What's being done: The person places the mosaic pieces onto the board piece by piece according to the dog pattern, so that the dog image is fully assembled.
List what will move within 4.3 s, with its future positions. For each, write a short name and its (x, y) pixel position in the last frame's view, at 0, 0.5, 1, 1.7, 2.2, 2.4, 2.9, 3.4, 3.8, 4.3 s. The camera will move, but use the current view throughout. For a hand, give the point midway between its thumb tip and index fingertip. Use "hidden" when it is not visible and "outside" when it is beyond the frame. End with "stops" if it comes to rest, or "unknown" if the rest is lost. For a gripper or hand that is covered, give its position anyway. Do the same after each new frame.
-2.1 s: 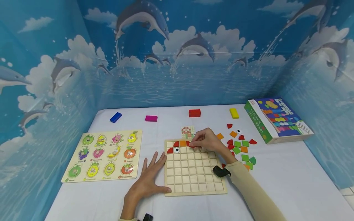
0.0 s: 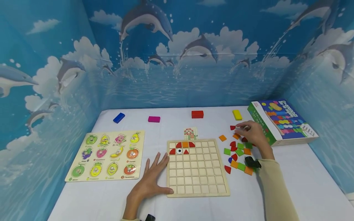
white round eye mosaic piece: (242, 132) (242, 132) (243, 133) (223, 132) (205, 140) (200, 143) (193, 149) stops
right hand: (241, 129) (246, 133) (248, 134) (228, 130) (212, 137) (206, 140) (199, 148) stops

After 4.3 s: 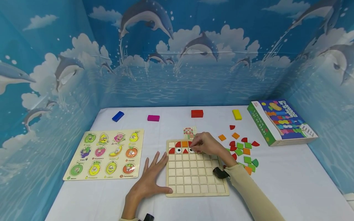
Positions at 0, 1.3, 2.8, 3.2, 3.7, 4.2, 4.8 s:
red quarter-circle mosaic piece: (232, 127) (233, 126) (221, 131) (211, 136) (205, 141) (203, 144) (202, 145)
right hand: (196, 149) (236, 127) (227, 128) (217, 134) (211, 139) (208, 140) (207, 146)

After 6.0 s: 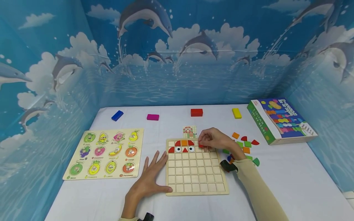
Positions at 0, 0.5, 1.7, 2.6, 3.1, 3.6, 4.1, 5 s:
right hand: (205, 143) (202, 147) (220, 136) (242, 137) (239, 136) (235, 140) (233, 140) (231, 150)

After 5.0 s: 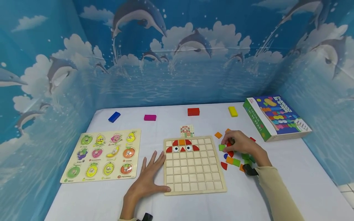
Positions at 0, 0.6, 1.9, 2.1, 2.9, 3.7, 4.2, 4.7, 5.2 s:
green square mosaic piece: (222, 147) (191, 153) (169, 155) stops
red quarter-circle mosaic piece: (227, 141) (227, 141) (227, 141) (227, 141) hidden (226, 141) (227, 143) (217, 143) (200, 149)
right hand: (228, 148) (196, 151) (175, 154) (175, 155) (206, 143) (232, 141) (231, 143) (222, 141) (205, 146)

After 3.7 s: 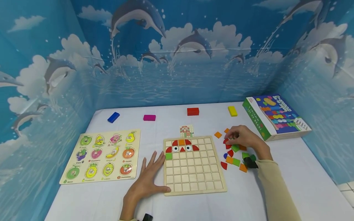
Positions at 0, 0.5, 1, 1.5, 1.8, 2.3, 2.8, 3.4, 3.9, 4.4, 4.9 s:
red quarter-circle mosaic piece: (226, 141) (227, 144) (217, 144) (199, 149) (188, 154) (177, 156) stops
right hand: (231, 141) (231, 143) (222, 141) (205, 146) (193, 151) (183, 153) (181, 154) (181, 154) (187, 149) (212, 136) (238, 132)

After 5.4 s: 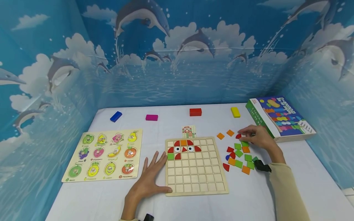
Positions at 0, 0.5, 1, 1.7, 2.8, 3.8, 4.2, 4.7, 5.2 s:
red quarter-circle mosaic piece: (238, 136) (239, 136) (235, 131) (202, 148) (192, 156) stops
right hand: (245, 136) (245, 138) (239, 129) (207, 147) (196, 156) (196, 156) (209, 148) (243, 142) (244, 145)

